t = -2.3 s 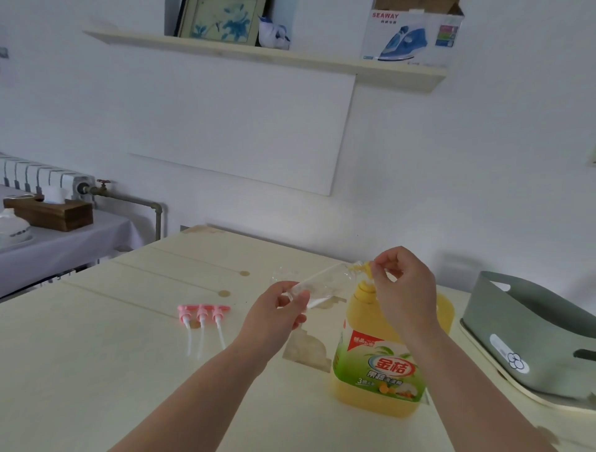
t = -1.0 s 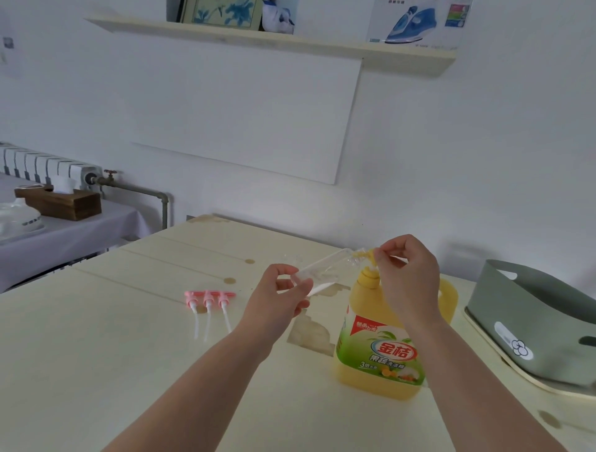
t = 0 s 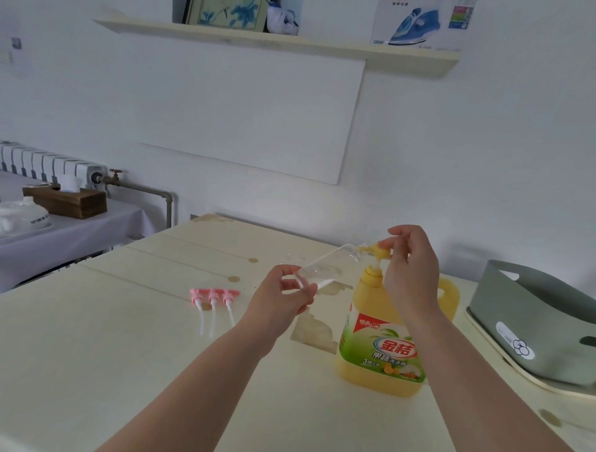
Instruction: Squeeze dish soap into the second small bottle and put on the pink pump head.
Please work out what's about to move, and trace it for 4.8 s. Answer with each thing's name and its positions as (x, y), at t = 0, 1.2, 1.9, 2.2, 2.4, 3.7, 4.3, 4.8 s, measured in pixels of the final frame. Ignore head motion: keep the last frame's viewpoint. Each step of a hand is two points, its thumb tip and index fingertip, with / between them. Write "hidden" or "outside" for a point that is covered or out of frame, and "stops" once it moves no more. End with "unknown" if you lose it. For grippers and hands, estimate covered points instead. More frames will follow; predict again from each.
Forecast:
right hand: (401, 237)/(389, 232) (392, 244)/(385, 235) (381, 241)/(380, 233) (378, 255)/(375, 251) (382, 249)/(378, 243) (407, 227)/(385, 229) (401, 227)/(381, 232) (378, 237)/(372, 231)

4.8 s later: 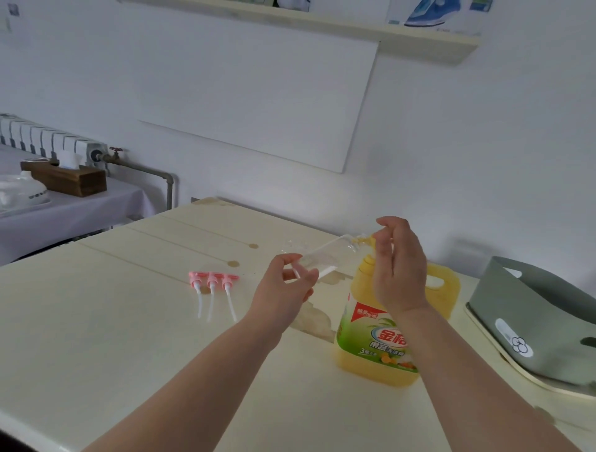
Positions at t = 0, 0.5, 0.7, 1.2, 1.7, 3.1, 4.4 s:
left hand: (315, 267)/(305, 254) (320, 272)/(309, 257) (320, 270)/(310, 255) (320, 271)/(311, 256) (320, 263)/(312, 251) (327, 273)/(320, 259) (329, 265)/(320, 255)
right hand: (386, 227)/(379, 221) (396, 235)/(386, 235) (394, 228)/(385, 227) (392, 241)/(385, 240) (390, 240)/(385, 242) (391, 240)/(385, 239) (399, 233)/(388, 234)

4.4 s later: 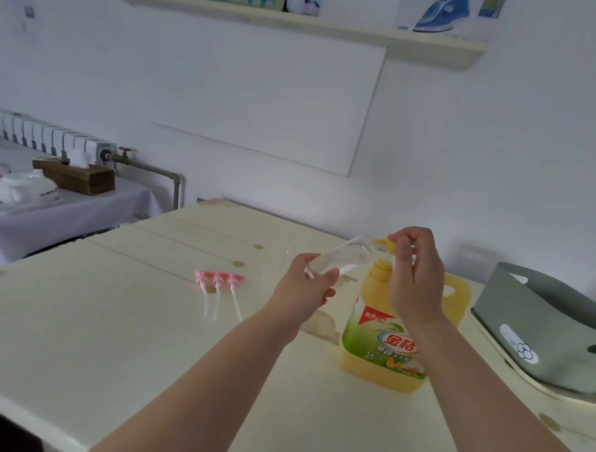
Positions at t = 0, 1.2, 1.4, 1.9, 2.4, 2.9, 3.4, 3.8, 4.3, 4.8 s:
left hand: (335, 266)/(326, 256) (334, 269)/(325, 260) (334, 265)/(328, 259) (335, 265)/(328, 259) (333, 266)/(326, 262) (332, 268)/(326, 265) (332, 266)/(326, 262) (332, 266)/(327, 263) (337, 279)/(325, 268) (334, 278)/(324, 260)
right hand: (406, 236)/(394, 237) (405, 237)/(392, 242) (405, 240)/(391, 240) (402, 236)/(392, 239) (399, 243)/(390, 247) (398, 246)/(389, 251) (398, 244)/(388, 248) (397, 245)/(389, 241) (390, 249)/(386, 244) (391, 249)/(385, 249)

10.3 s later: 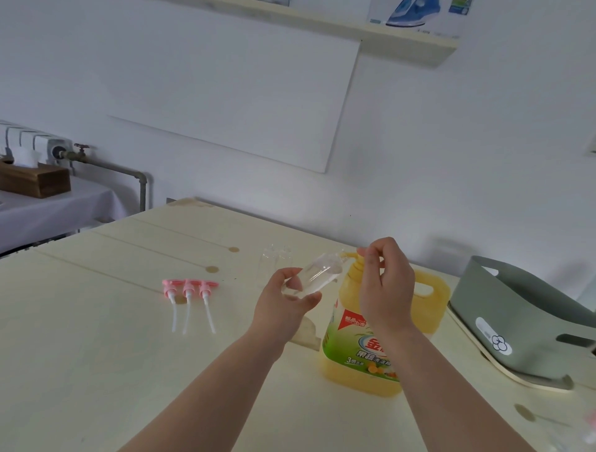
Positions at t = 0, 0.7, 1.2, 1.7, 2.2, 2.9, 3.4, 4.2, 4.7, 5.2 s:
small clear plastic bottle: (318, 274) (317, 271) (322, 268) (319, 272) (319, 275) (324, 279) (305, 292) (233, 355) (186, 343) (186, 343)
left hand: (318, 289)/(304, 271) (321, 288)/(307, 269) (327, 288)/(313, 271) (325, 290)/(308, 271) (324, 296)/(310, 279) (329, 299)/(317, 284) (311, 316)/(307, 299) (243, 382)/(238, 351) (190, 377)/(186, 353) (188, 377)/(186, 352)
right hand: (373, 246)/(365, 256) (378, 243)/(366, 249) (382, 240)/(369, 246) (378, 245)/(366, 251) (374, 257)/(367, 239) (374, 258)/(366, 240) (342, 292)/(340, 269) (241, 348)/(241, 334) (226, 319)/(217, 316) (221, 338)/(217, 352)

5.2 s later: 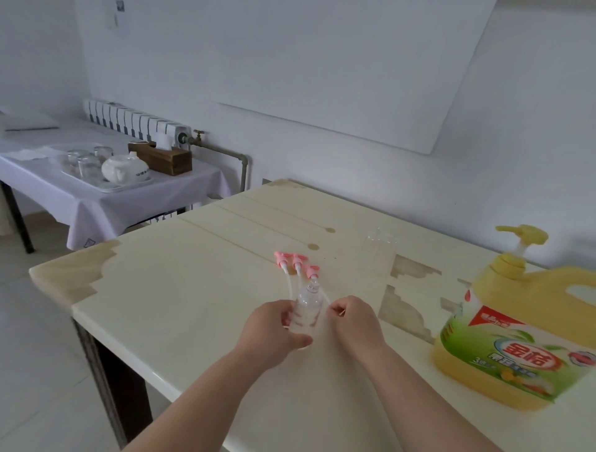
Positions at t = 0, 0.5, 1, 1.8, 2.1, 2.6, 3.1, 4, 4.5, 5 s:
small clear plastic bottle: (306, 310) (305, 310) (312, 311) (363, 317) (361, 317) (359, 322) stops
pink pump head with tube: (314, 276) (325, 294) (342, 290) (431, 227) (407, 233) (371, 286) stops
left hand: (309, 340)/(306, 319) (310, 341)/(303, 319) (315, 343)/(309, 323) (363, 351)/(351, 337) (363, 350)/(352, 335) (363, 350)/(359, 329) (362, 351)/(358, 330) (363, 354)/(356, 330) (362, 354)/(357, 332) (363, 353)/(358, 335)
right hand: (333, 312)/(329, 324) (327, 299)/(323, 292) (343, 286)/(349, 283) (434, 227)/(439, 222) (408, 233)/(414, 229) (372, 287)/(374, 284) (372, 286)/(374, 271) (369, 297)/(381, 276) (373, 298)/(391, 269) (363, 291)/(366, 280)

